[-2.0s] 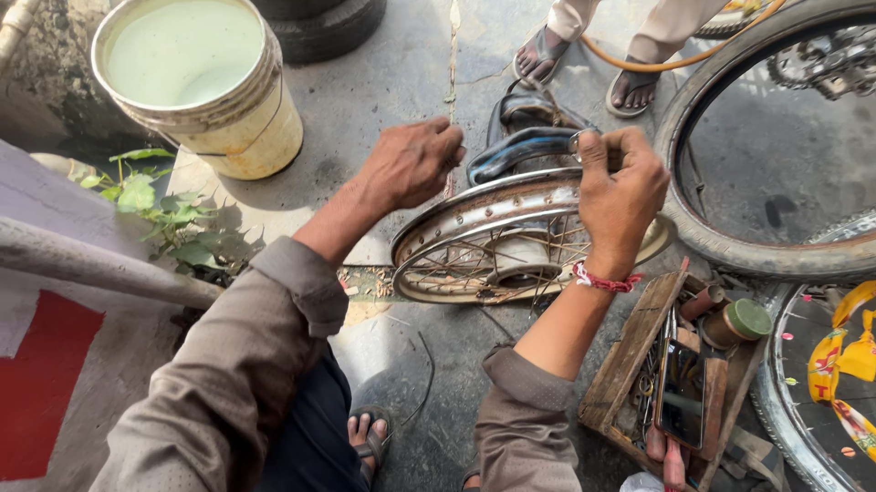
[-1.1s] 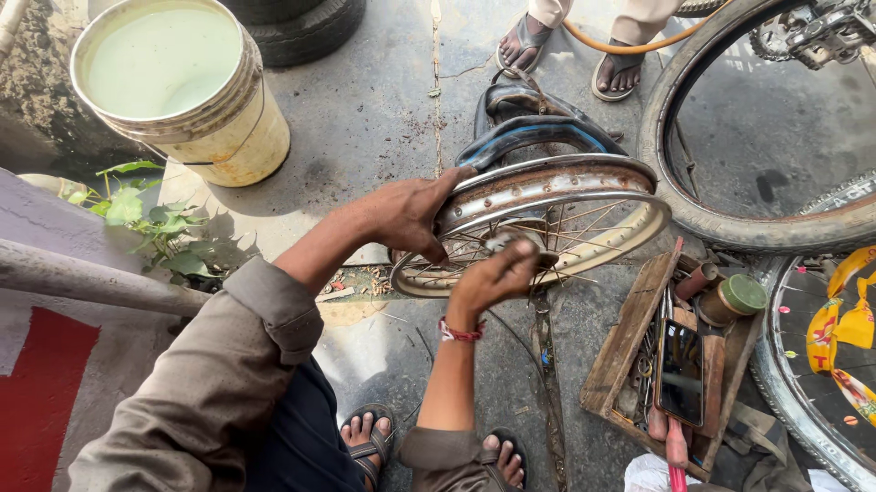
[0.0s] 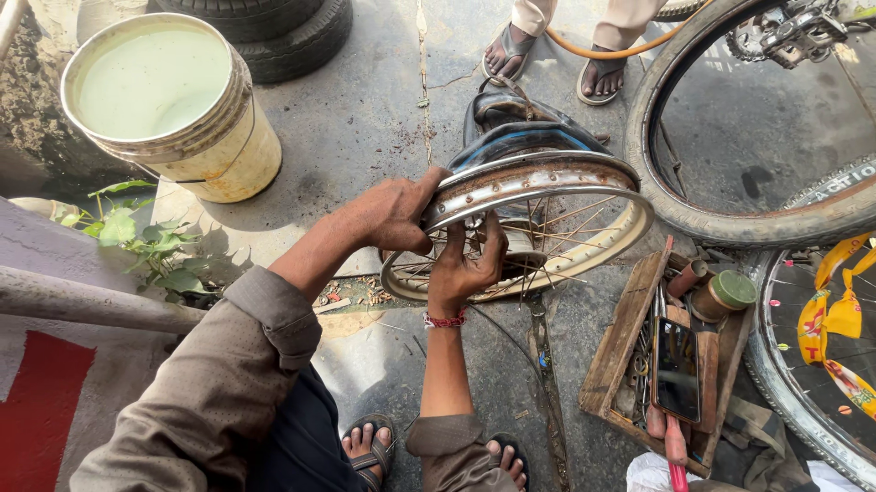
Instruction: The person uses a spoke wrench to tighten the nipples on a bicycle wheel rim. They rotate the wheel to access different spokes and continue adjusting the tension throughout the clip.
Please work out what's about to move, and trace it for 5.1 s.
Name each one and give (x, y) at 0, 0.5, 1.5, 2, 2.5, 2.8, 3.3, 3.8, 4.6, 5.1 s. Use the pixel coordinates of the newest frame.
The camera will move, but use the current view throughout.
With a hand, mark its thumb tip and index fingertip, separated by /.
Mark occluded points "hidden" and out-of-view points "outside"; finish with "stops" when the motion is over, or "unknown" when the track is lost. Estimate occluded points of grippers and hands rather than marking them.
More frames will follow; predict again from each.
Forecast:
small metal spoke wrench: (474, 223) hidden hidden hidden hidden hidden hidden (500, 223) (487, 214) (487, 209)
left hand: (420, 247)/(441, 181) (428, 252)/(442, 190) (453, 251)/(470, 181) (442, 248)/(467, 187) (461, 246)/(467, 190) (451, 246)/(464, 192) (449, 241)/(461, 191) (444, 239)/(457, 185) (438, 234)/(447, 185) (435, 232)/(444, 181)
right hand: (456, 220)/(486, 209) (471, 226)/(486, 209) (504, 221)/(507, 213) (488, 225)/(522, 216) (495, 220)/(503, 214) (528, 208)/(519, 220) (517, 212)/(519, 206) (497, 222)/(516, 217) (487, 218)/(502, 211) (484, 207)/(487, 196)

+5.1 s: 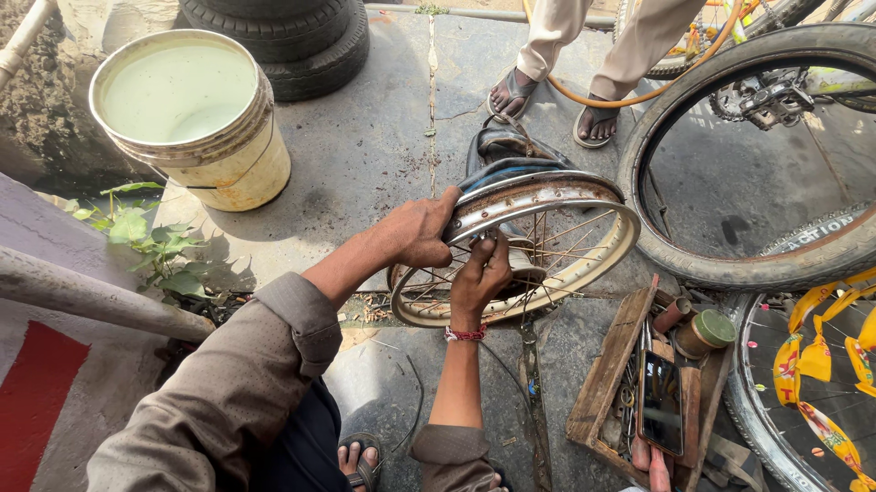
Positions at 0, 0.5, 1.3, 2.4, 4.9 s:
right hand: (486, 234)/(490, 225) (475, 236)/(493, 220) (493, 229)/(498, 226) (466, 238)/(503, 230) unknown

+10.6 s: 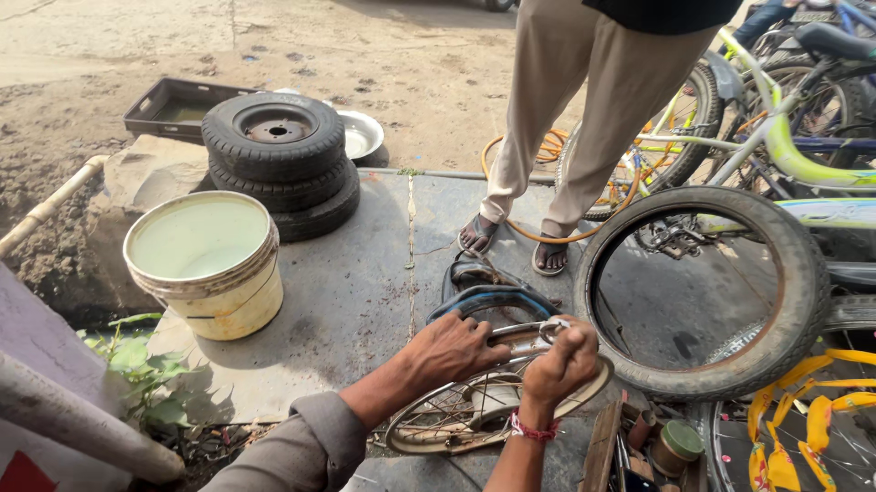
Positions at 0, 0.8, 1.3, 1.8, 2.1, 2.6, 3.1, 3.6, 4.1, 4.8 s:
rusty spoked bicycle wheel rim: (495, 390) (496, 389) (493, 386) (496, 388) (497, 386) (489, 370) (491, 369) (492, 367) (486, 360) (488, 361)
small metal spoke wrench: (553, 328) hidden hidden hidden hidden (470, 381) (455, 400) (458, 384) (434, 430) (475, 335)
left hand: (492, 356)/(500, 350) (485, 349)/(469, 342) (405, 324)/(401, 324) (343, 425)/(347, 419) (391, 397)/(423, 340) (424, 387)/(436, 329) (453, 340)/(455, 322) (452, 314)/(452, 333) (444, 301)/(439, 329) (449, 319)/(444, 322)
right hand: (572, 327)/(552, 330) (481, 283)/(493, 293) (484, 283)/(495, 292) (488, 282)/(497, 289) (490, 277)/(501, 287) (475, 369)/(483, 378) (451, 402)/(455, 407) (462, 381)/(466, 394) (433, 436)/(444, 437) (462, 325)/(460, 326)

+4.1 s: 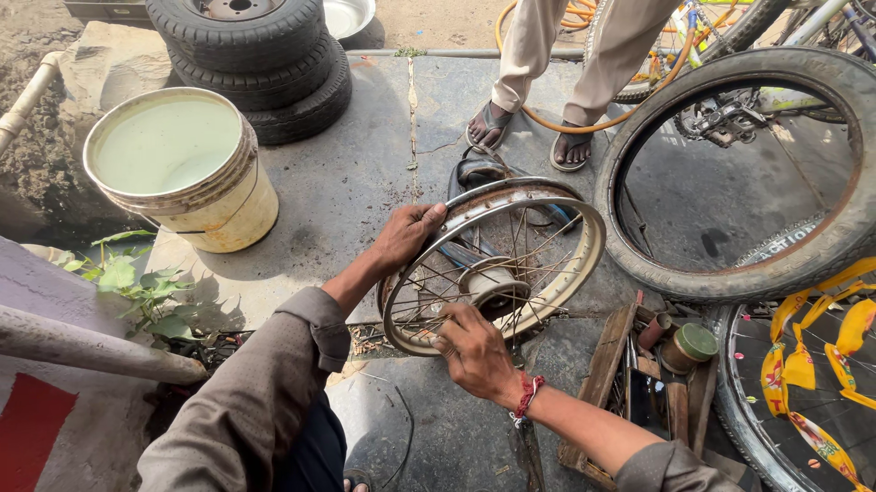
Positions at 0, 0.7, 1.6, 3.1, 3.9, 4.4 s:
small metal spoke wrench: (437, 336) (481, 239) (468, 247) (476, 249) (478, 255) (479, 258)
left hand: (444, 205)/(441, 234) (451, 224)/(446, 227) (438, 219)/(432, 218) (451, 217)/(452, 218) (451, 217)/(446, 225) (447, 213)/(441, 225)
right hand: (435, 342)/(447, 342) (467, 229)/(465, 230) (442, 243)/(447, 224) (450, 245)/(464, 220) (463, 234)/(462, 242) (454, 247)/(463, 230)

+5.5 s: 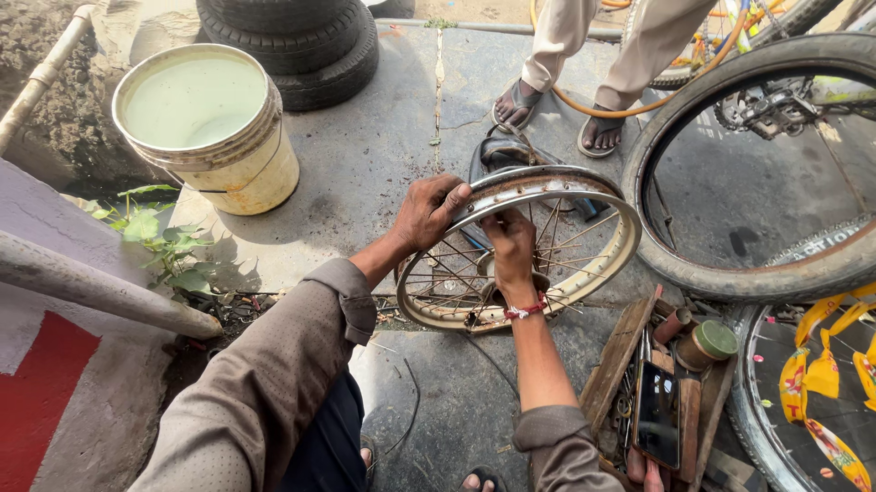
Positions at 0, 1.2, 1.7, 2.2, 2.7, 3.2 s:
right hand: (484, 215)/(480, 216) (485, 207)/(491, 192) (486, 213)/(484, 213) (494, 205)/(493, 194) (485, 219)/(483, 217) (490, 207)/(491, 200)

